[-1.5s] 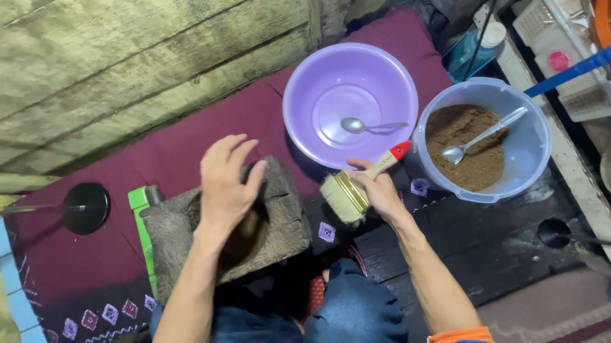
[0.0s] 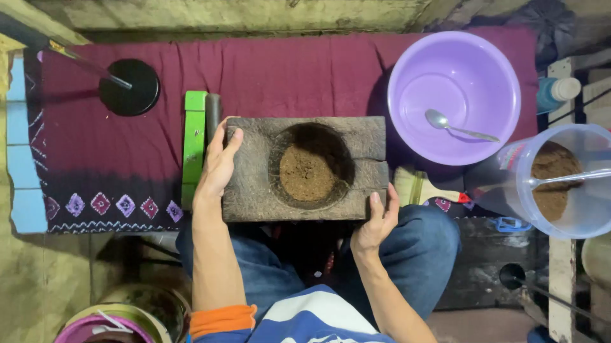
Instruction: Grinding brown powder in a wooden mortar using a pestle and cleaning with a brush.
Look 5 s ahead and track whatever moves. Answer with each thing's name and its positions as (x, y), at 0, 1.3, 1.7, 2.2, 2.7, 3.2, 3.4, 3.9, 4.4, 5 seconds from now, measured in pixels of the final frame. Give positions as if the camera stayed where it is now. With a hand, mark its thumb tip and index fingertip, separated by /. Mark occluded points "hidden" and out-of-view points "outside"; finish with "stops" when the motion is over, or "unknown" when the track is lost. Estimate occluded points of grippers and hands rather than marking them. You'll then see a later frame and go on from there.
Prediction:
wooden block mortar: (306, 169) (260, 114) (261, 114) (280, 115) (311, 124) (308, 136) (304, 142) (281, 138) (282, 139) (292, 138)
left hand: (240, 128)/(234, 115) (200, 136)/(188, 136) (202, 129)/(192, 130) (206, 120)/(208, 120) (245, 158)/(242, 161) (251, 187)/(247, 187) (247, 190)/(239, 189) (249, 208)/(244, 202) (237, 199)/(233, 198) (236, 134)/(235, 132)
right hand: (375, 191)/(389, 183) (342, 53)/(331, 55) (336, 69)/(338, 67) (350, 78)/(353, 83) (368, 73)/(368, 75) (350, 70)/(356, 68) (341, 69)/(348, 65) (313, 66)/(312, 59) (320, 69)/(323, 58) (339, 117)/(330, 119)

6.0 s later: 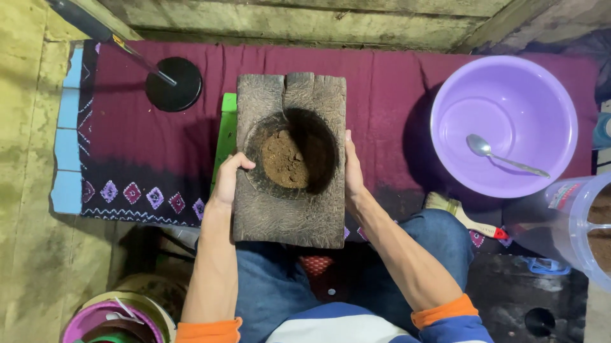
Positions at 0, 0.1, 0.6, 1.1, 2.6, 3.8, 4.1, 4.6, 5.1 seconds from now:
wooden block mortar: (290, 159) (290, 160) (293, 154) (293, 156) (318, 158) (325, 161) (333, 162) (340, 159) (341, 160)
paintbrush with red-tipped handle: (462, 217) (462, 217) (462, 217) (462, 217) (462, 217) (462, 217) (462, 217) (462, 227) (484, 233)
metal spoon: (503, 158) (503, 158) (503, 158) (503, 158) (505, 178) (494, 223) (496, 222) (470, 227) (489, 233)
purple plastic basin: (503, 126) (503, 126) (503, 126) (503, 126) (458, 137) (448, 148) stops
left hand: (252, 163)/(251, 157) (254, 162)/(253, 156) (255, 160)/(250, 160) (271, 160)/(244, 145) (283, 168)/(263, 146) (296, 171)/(273, 147) (306, 174)/(281, 146) (312, 172)/(289, 144) (314, 172)/(292, 141)
right hand: (351, 133)/(334, 128) (350, 132)/(332, 128) (346, 129)/(335, 135) (492, 144)/(505, 133) (465, 197)/(468, 198) (448, 228)/(477, 240) (448, 229)/(477, 238) (437, 241)/(473, 219) (466, 245)/(495, 246)

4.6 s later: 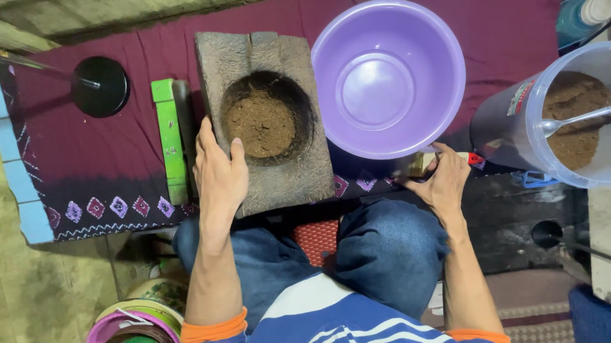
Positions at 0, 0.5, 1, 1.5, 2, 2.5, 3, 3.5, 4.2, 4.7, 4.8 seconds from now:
wooden block mortar: (265, 122) (265, 122) (269, 121) (276, 123) (275, 120) (275, 120) (272, 122) (260, 130) (251, 134) (260, 134) (262, 134)
paintbrush with red-tipped handle: (428, 162) (452, 162) (454, 168) stops
metal spoon: (432, 160) (450, 160) (481, 122) (466, 147) (353, 128) (319, 83) (311, 82) (300, 85) (285, 84) (281, 108) (283, 107)
purple plastic basin: (388, 79) (388, 79) (394, 76) (421, 57) stops
left hand: (236, 143)/(205, 119) (236, 142)/(205, 115) (242, 143)/(212, 113) (258, 142)/(229, 109) (206, 125)/(205, 130) (213, 122)/(214, 136) (208, 123)/(214, 135) (194, 128)/(202, 139) (191, 149)/(167, 139) (191, 160)/(169, 144) (191, 160)/(169, 144)
right hand: (404, 182)/(433, 150) (433, 180)/(460, 173) (431, 134)/(448, 144) (418, 137)/(419, 153) (344, 149)/(351, 169) (313, 109)/(331, 113) (310, 118)/(327, 118) (301, 122)/(317, 124) (293, 127)/(309, 107) (306, 130)/(315, 114) (306, 130)/(316, 113)

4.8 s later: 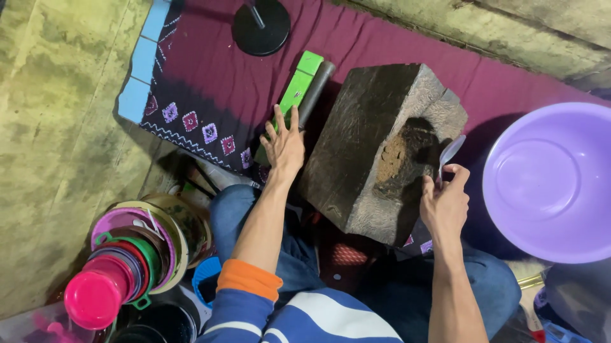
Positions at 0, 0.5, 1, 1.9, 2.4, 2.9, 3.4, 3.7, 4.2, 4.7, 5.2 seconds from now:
wooden block mortar: (384, 154) (383, 152) (383, 151) (385, 150) (385, 151) (389, 149) (407, 149) (404, 149) (401, 155) (395, 151) (391, 143)
metal spoon: (447, 158) (448, 159) (451, 159) (448, 161) (449, 166) (468, 165) (582, 199) (576, 262) (551, 247) (512, 265) (512, 271)
purple plastic basin: (559, 182) (559, 182) (559, 182) (559, 182) (559, 182) (559, 182) (559, 182) (559, 182) (544, 185) (511, 204) (514, 206)
green wood and metal pestle: (297, 105) (285, 100) (284, 99) (282, 98) (279, 94) (273, 98) stops
left hand: (301, 133)/(293, 108) (292, 124)/(282, 104) (308, 129)/(297, 104) (296, 118)/(279, 105) (289, 107)/(265, 96) (342, 101)/(320, 77) (402, 132)/(393, 91) (400, 133)/(393, 92) (393, 138)/(389, 97) (398, 135)/(387, 94) (393, 134)/(388, 95)
right hand: (429, 178)/(447, 169) (429, 178)/(447, 172) (428, 176)/(437, 176) (425, 180)/(435, 181) (426, 187)/(441, 183) (451, 184)/(459, 184) (562, 209)/(560, 214) (553, 242)/(576, 253) (513, 248)/(528, 252) (481, 266)/(493, 269) (502, 261)/(518, 263)

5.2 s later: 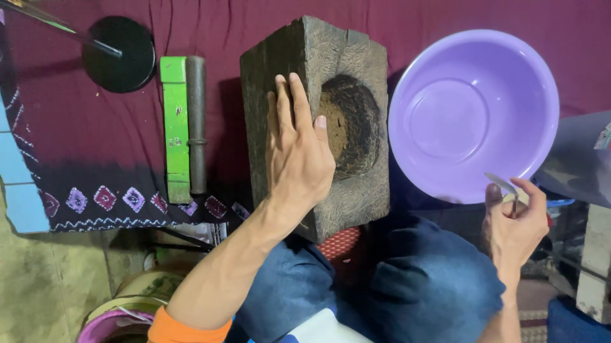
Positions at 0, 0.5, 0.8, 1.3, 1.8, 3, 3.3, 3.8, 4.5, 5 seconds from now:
wooden block mortar: (325, 129) (349, 134) (360, 138) (369, 131) (357, 133) (353, 132) (355, 131) (355, 128) (358, 129) (361, 125)
metal spoon: (508, 190) (349, 103) (380, 112) (426, 127) (422, 123) (334, 109) (452, 114) (343, 126) (345, 134) (335, 126)
left hand: (322, 118)/(293, 76) (340, 111)/(319, 61) (358, 85)/(368, 52) (360, 85)/(372, 72) (338, 89)/(322, 45) (337, 87)/(317, 39) (339, 85)/(318, 38) stops
right hand: (494, 185)/(510, 178) (381, 109)/(365, 89) (357, 102)/(344, 84) (375, 109)/(371, 105) (368, 104)/(365, 96) (359, 105)/(354, 95) (386, 112)/(377, 101) (365, 121)/(360, 114) (370, 131)/(360, 121) (363, 122)/(358, 112)

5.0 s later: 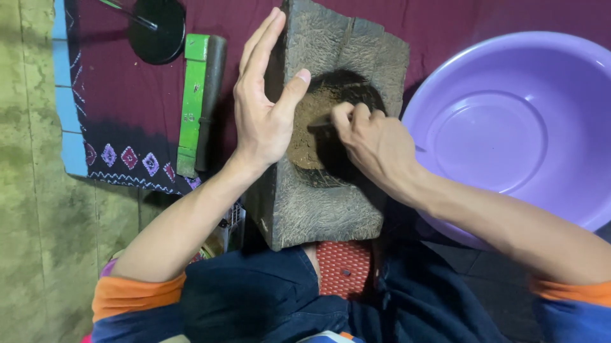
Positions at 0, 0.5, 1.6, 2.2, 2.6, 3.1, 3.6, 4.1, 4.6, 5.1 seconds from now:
wooden block mortar: (327, 126) (326, 127) (320, 128) (316, 130) (317, 130) (315, 128) stops
metal spoon: (327, 125) (332, 110) (353, 127) (352, 132) (356, 135) (447, 133) (354, 126) (357, 126) (443, 128) (449, 129)
right hand: (360, 125)/(354, 113) (366, 115)/(360, 101) (384, 133)/(377, 117) (382, 132)/(374, 118) (378, 129)/(371, 118) (358, 138)/(361, 125) (362, 133)/(361, 123) (363, 134)/(364, 125) (356, 139)/(358, 128) (358, 139)/(354, 123)

